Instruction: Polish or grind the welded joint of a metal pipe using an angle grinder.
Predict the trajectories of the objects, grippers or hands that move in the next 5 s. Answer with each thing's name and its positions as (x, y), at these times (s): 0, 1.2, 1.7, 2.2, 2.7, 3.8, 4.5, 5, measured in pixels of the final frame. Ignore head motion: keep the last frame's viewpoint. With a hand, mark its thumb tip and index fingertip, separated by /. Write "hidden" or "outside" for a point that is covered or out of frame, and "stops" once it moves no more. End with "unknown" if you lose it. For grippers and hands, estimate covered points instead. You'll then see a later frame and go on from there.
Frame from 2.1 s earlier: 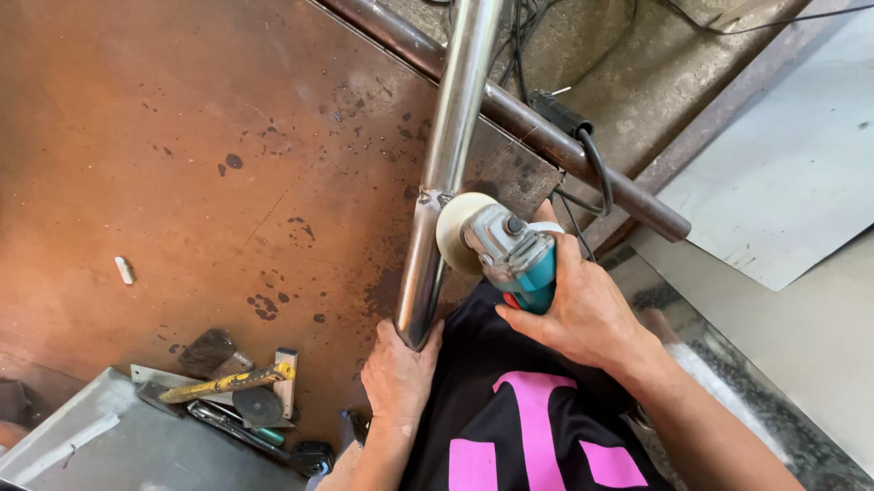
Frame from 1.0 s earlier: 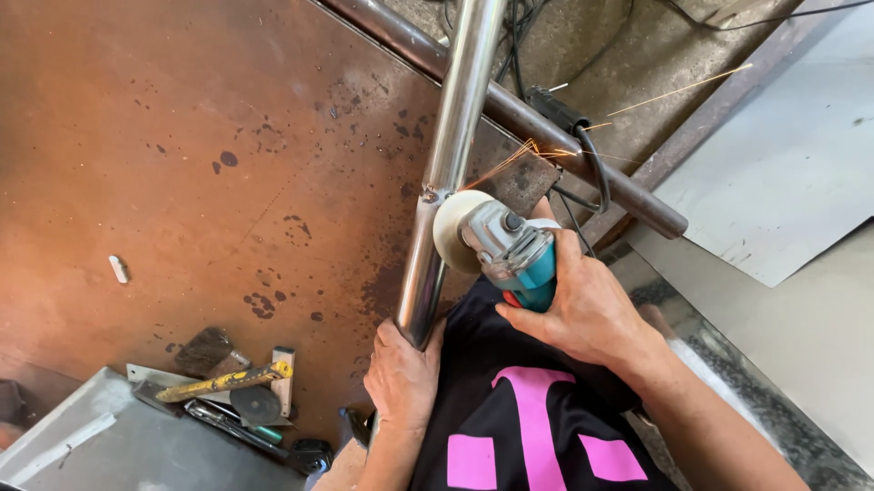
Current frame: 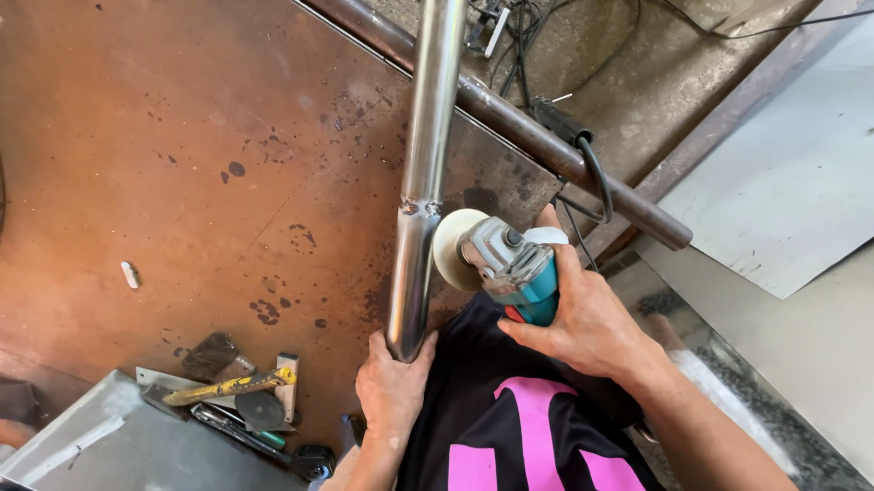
right hand: (508, 325)/(547, 225) (498, 317)/(537, 206) (502, 329)/(543, 201) (503, 328)/(543, 207) (501, 328)/(539, 222) (502, 330)/(543, 214) (499, 330)/(535, 253) (504, 333)/(538, 256)

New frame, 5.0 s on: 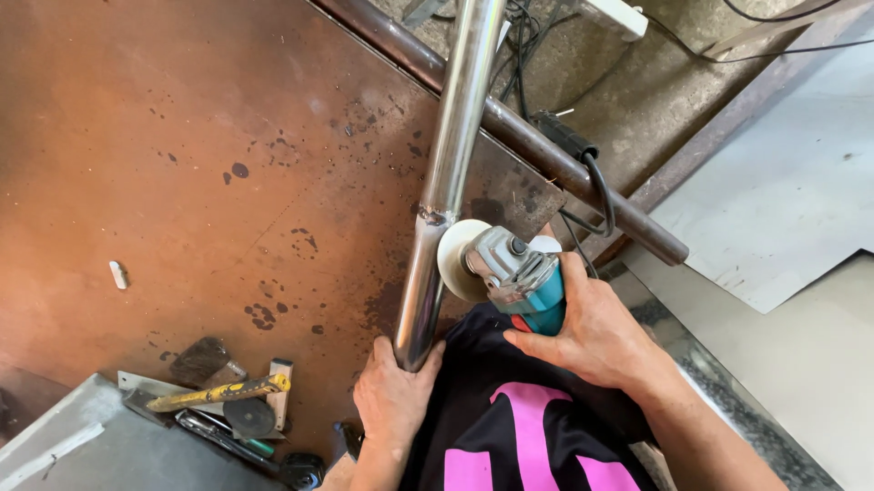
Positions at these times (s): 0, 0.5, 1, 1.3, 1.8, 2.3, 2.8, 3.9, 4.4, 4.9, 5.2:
teal angle grinder: (523, 282) (526, 281) (529, 274) (532, 269) (537, 269) (535, 269) (581, 259) (742, 202) (724, 225) (446, 424) (384, 470)
steel pipe with cross base: (436, 215) (439, 207) (444, 202) (446, 198) (447, 200) (442, 203) (435, 202) hidden (210, 451) outside outside
left hand: (441, 347)/(395, 355) (443, 335)/(389, 328) (447, 341)/(406, 346) (449, 337)/(408, 343) (451, 338)/(411, 341) (445, 342)/(410, 339) (408, 367)/(384, 346) unknown
right hand: (512, 336)/(545, 259) (511, 334)/(551, 256) (513, 326)/(555, 256) (519, 323)/(560, 266) (520, 323)/(555, 249) (519, 320)/(562, 266) (546, 291)/(607, 248) (703, 202)/(760, 157) (685, 257)/(713, 164) (405, 473)/(421, 371) outside/(371, 421)

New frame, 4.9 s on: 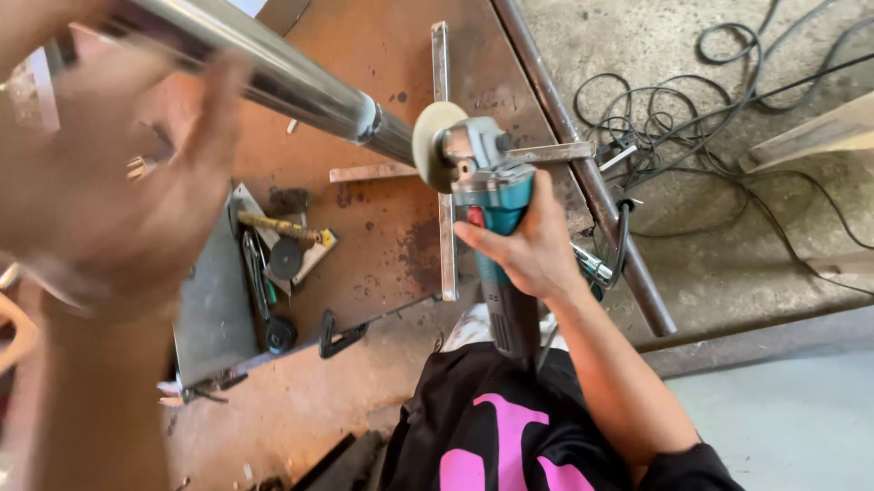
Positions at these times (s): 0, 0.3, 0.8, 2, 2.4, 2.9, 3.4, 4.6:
teal angle grinder: (496, 218) (441, 242) (426, 237) (420, 230) (421, 235) (433, 246) (430, 234) (427, 238)
steel pipe with cross base: (366, 120) (343, 159) (318, 115) (332, 122) (336, 126) (354, 142) stops
left hand: (209, 127)/(169, 80) (178, 35)/(167, 63) outside outside outside (307, 212)/(292, 200) (417, 255)/(421, 244) (416, 264)/(416, 254)
right hand: (461, 227)/(499, 183) (411, 252)/(448, 216) (391, 247)/(438, 214) (382, 245)/(428, 215) (385, 250)/(433, 216) (396, 255)/(450, 218) (393, 251)/(450, 208) (388, 257)/(446, 214)

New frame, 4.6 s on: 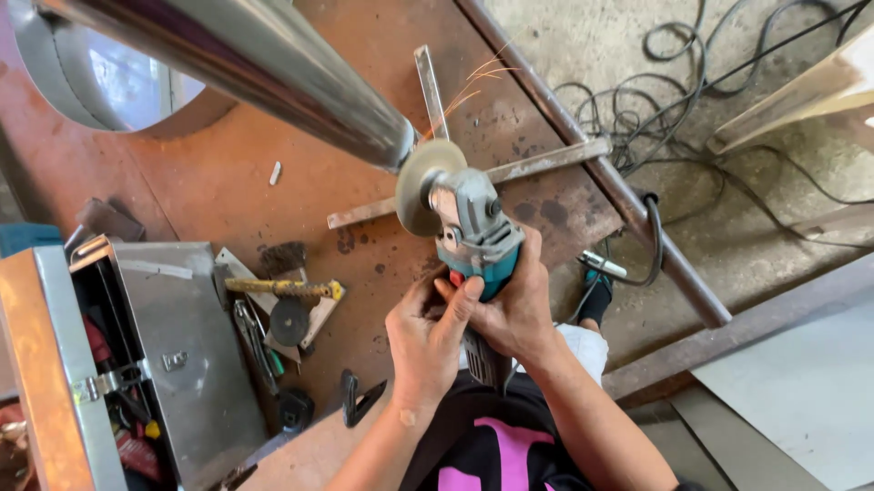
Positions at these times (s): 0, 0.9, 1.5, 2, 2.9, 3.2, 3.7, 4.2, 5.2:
teal angle grinder: (479, 255) (481, 266) (484, 269) (480, 273) (481, 280) (476, 284) (472, 282) (483, 267) (492, 217)
left hand: (475, 285)/(465, 274) (479, 300)/(467, 278) (478, 306)/(468, 281) (477, 306)/(472, 282) (477, 316)/(468, 287) (470, 320)/(465, 286) (466, 319)/(466, 286) (479, 307)/(477, 277) (505, 250)/(482, 239)
right hand: (441, 283)/(497, 225) (439, 292)/(495, 246) (442, 298)/(501, 247) (442, 296)/(503, 244) (440, 306)/(500, 250) (436, 307)/(502, 250) (433, 308)/(499, 251) (446, 297)/(510, 231) (469, 259)/(506, 167)

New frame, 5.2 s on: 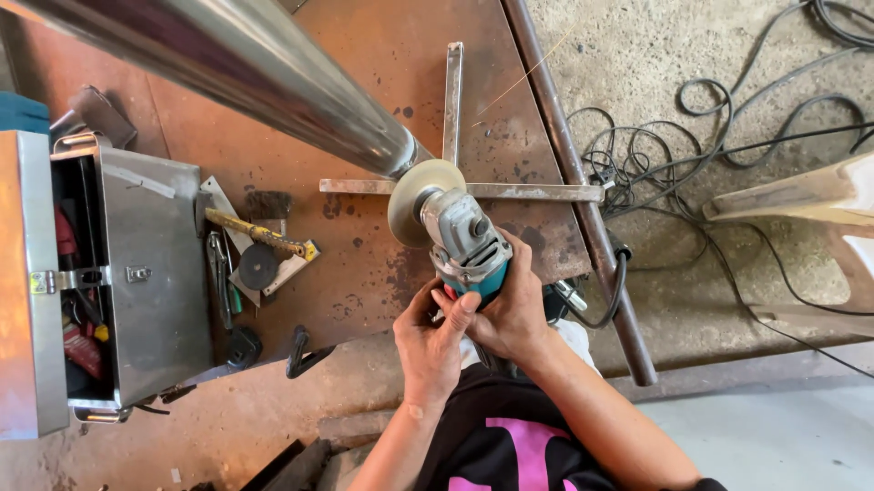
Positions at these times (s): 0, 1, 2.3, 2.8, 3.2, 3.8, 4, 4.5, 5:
teal angle grinder: (470, 263) (478, 243) (486, 229) (485, 232) (482, 236) (485, 238) (483, 232) stops
steel pipe with cross base: (397, 153) (397, 153) (401, 130) (405, 121) (404, 122) (394, 118) (401, 120) (408, 120) (409, 118)
left hand: (470, 298)/(457, 273) (488, 272)/(468, 256) outside outside outside outside outside outside outside
right hand: (437, 294)/(495, 226) (445, 276)/(496, 213) (453, 260)/(488, 210) (452, 265)/(493, 202) (448, 270)/(496, 201) (454, 270)/(494, 208) (449, 262)/(489, 203) (448, 260)/(490, 199) (450, 261)/(487, 207)

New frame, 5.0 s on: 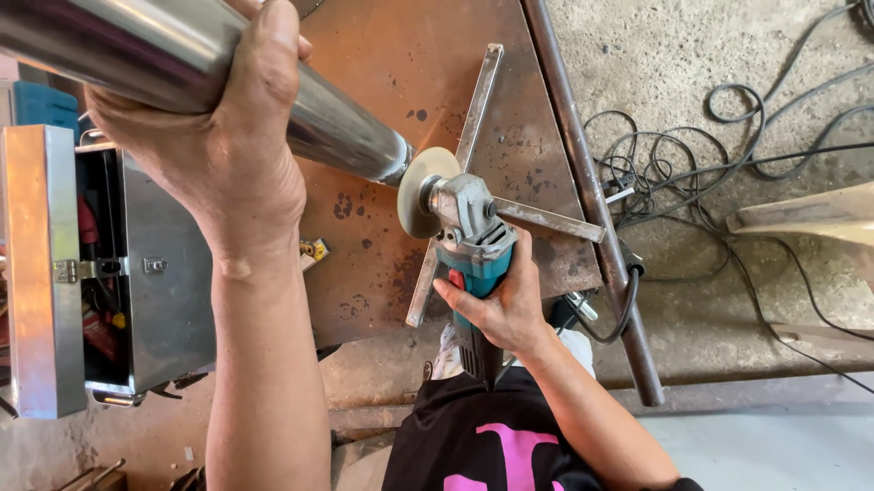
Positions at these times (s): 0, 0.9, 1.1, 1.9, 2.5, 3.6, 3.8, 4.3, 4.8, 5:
teal angle grinder: (475, 255) (473, 267) (467, 262) (457, 259) (457, 265) (445, 272) (456, 270) (456, 270) (466, 260) (467, 256)
steel pipe with cross base: (392, 158) (364, 161) (370, 161) hidden hidden (371, 166) stops
left hand: (281, 5)/(219, 9) (235, 68)/(122, 11) (241, 59)/(170, 17) unknown
right hand: (440, 284)/(481, 230) (439, 298)/(480, 238) (433, 291)/(476, 237) (419, 290)/(466, 236) (420, 295)/(468, 236) (413, 302)/(465, 238) (423, 298)/(475, 237) (422, 303)/(473, 237) (432, 295)/(478, 233) (435, 289)/(479, 230)

